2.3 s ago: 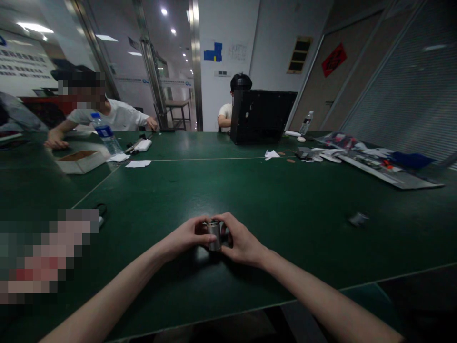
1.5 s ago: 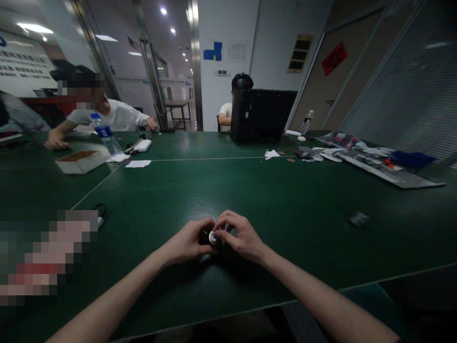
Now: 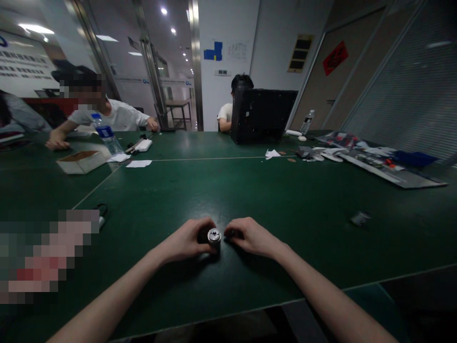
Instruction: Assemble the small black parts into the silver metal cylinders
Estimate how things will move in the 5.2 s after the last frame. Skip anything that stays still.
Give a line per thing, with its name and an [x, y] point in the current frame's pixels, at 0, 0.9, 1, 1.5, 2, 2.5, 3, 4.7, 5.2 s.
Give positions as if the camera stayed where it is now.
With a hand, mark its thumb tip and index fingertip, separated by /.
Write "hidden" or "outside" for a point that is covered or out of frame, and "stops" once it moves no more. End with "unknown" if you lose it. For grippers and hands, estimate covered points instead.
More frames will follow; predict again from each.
large silver metal cylinder: [214, 240] [215, 240] [215, 241] [386, 242] [393, 242] [403, 242] stops
small black part: [226, 237] [227, 241] [228, 242] [229, 244] [229, 244] [228, 240] [223, 248] hidden hidden
right hand: [232, 240]/[225, 238] [217, 253]/[212, 232] [217, 250]/[214, 233] [361, 236]/[376, 234] unknown

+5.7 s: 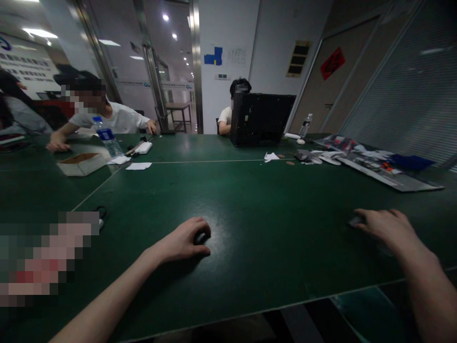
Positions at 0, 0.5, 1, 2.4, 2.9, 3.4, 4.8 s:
small silver metal cylinder: [318, 226] [265, 230] [218, 242] [214, 241] stops

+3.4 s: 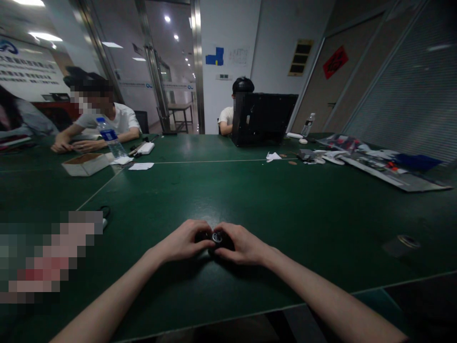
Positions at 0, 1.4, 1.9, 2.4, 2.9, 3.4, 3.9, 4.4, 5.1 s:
small black part: hidden hidden hidden hidden hidden hidden hidden [215, 236] [226, 241]
left hand: [215, 244]/[214, 242] [213, 243]/[214, 236] [215, 243]/[215, 238] [212, 227]/[213, 233] [212, 228]/[216, 233] [213, 234]/[216, 230] [216, 243]/[219, 236] stops
right hand: [219, 254]/[214, 236] [219, 248]/[218, 236] [217, 246]/[219, 238] [217, 253]/[215, 230] [217, 246]/[216, 229] [224, 241]/[216, 227] [227, 232]/[219, 231] [220, 243]/[216, 238] [229, 244]/[224, 239]

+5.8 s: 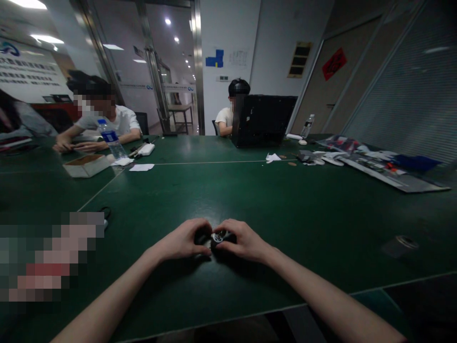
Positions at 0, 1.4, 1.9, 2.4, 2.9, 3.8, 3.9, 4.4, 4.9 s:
small silver metal cylinder: [216, 242] [367, 227] stops
small black part: hidden [228, 241] [223, 242] [228, 241] [376, 212] [372, 221] [372, 221] [375, 221] hidden
right hand: [219, 248]/[214, 234] [234, 250]/[229, 237] [225, 245]/[222, 242] [231, 244]/[229, 241] [376, 216]/[376, 212] [378, 221]/[376, 219] [379, 221]/[376, 219] [381, 222]/[379, 222] [390, 236]/[400, 235]

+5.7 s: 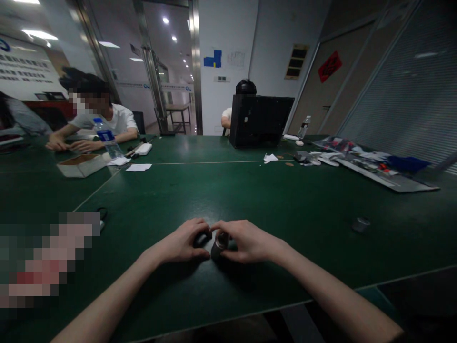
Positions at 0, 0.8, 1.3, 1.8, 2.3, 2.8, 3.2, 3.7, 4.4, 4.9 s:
left hand: [211, 255]/[213, 236] [210, 255]/[213, 236] [210, 255]/[213, 238] [216, 259]/[220, 242] [216, 259]/[218, 237] [216, 253]/[214, 241] [214, 255]/[215, 238] [214, 254]/[218, 238] [217, 241]/[219, 237] [215, 238]/[221, 233]
right hand: [226, 256]/[212, 234] [218, 253]/[214, 235] [218, 246]/[215, 243] [222, 256]/[212, 240] [215, 253]/[216, 234] [218, 256]/[212, 236] [220, 254]/[210, 233] [215, 263]/[211, 228] [219, 256]/[212, 223] [218, 256]/[212, 225]

